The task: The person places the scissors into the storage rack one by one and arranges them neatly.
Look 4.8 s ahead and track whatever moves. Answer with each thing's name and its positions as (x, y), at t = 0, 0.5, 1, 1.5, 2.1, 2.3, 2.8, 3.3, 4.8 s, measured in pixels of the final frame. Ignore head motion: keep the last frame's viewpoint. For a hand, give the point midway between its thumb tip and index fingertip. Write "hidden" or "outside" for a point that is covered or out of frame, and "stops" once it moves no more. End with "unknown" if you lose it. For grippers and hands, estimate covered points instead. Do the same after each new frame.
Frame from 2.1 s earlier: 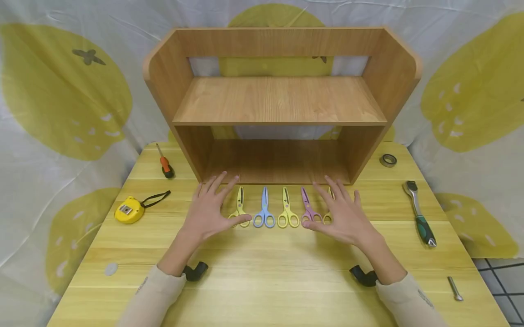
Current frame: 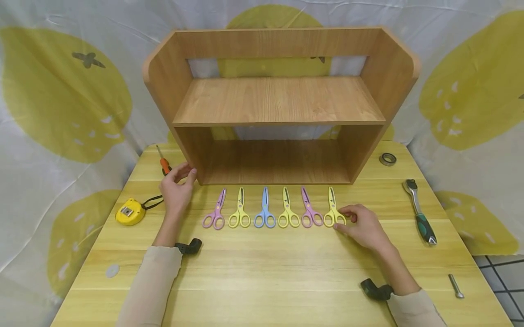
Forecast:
yellow craft scissors: (333, 210) (339, 209) (334, 203) (321, 176) (286, 114) (279, 100) (244, 92) (216, 99) (207, 103)
right hand: (333, 220) (338, 217) (336, 211) (324, 188) (289, 125) (279, 108) (241, 97) (209, 101) (240, 118)

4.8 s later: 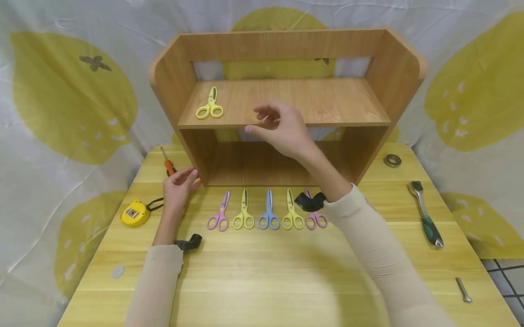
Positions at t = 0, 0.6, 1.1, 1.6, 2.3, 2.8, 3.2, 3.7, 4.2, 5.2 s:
pink craft scissors: (314, 214) (314, 214) (314, 214) (314, 214) (314, 213) (316, 213) (318, 211) (318, 195) (309, 157) (263, 104)
right hand: (245, 120) (299, 170) (320, 197) (321, 212) (313, 224) (316, 223) (319, 217) (319, 204) (311, 168) (260, 110)

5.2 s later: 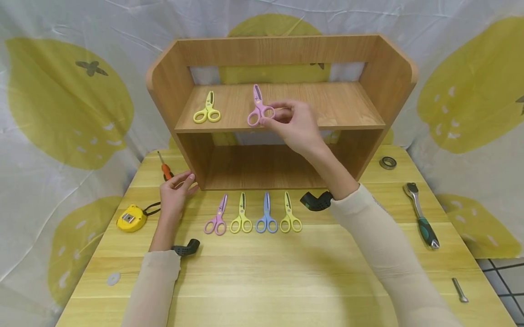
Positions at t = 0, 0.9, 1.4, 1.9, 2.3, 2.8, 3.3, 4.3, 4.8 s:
pink craft scissors: (260, 107) (239, 106) stops
right hand: (257, 114) (234, 108) (233, 115) (240, 109) (269, 116) (300, 167) (302, 203) (290, 223) (287, 224)

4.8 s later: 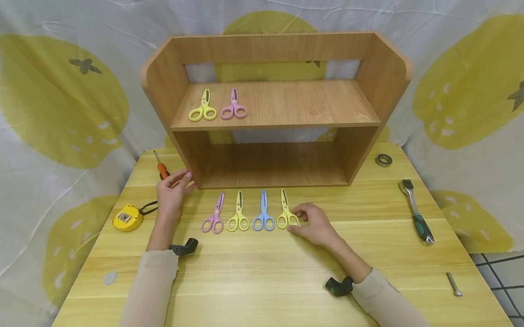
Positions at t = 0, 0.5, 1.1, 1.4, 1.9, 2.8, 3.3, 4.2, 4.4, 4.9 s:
yellow craft scissors: (286, 212) (289, 211) (291, 207) (293, 200) (294, 172) (280, 104) (270, 99) (263, 104) stops
right hand: (284, 222) (288, 219) (291, 216) (294, 211) (297, 186) (279, 112) (268, 104) (261, 110) (262, 109) (270, 115)

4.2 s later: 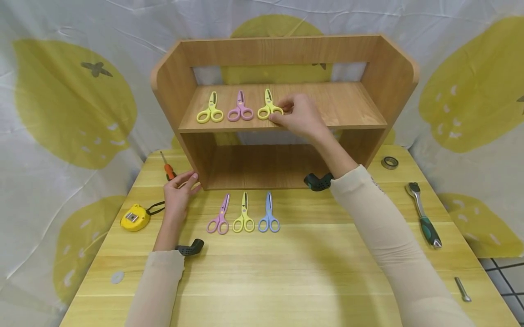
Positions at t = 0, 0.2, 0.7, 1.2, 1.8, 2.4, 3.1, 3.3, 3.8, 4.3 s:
right hand: (267, 112) (268, 111) (276, 117) (288, 167) (284, 204) (275, 216) (268, 223) (267, 224) (268, 225) (272, 223)

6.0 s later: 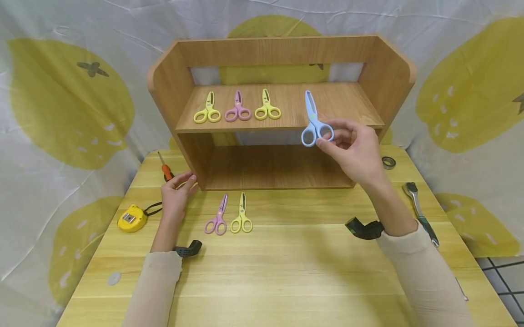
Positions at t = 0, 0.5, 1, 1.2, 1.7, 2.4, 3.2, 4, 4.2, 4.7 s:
blue craft scissors: (314, 122) (314, 102) (304, 104) (299, 105) stops
right hand: (315, 133) (314, 111) (302, 106) (298, 108) (296, 113) (311, 125) (274, 189) (246, 217) (244, 220) (240, 224)

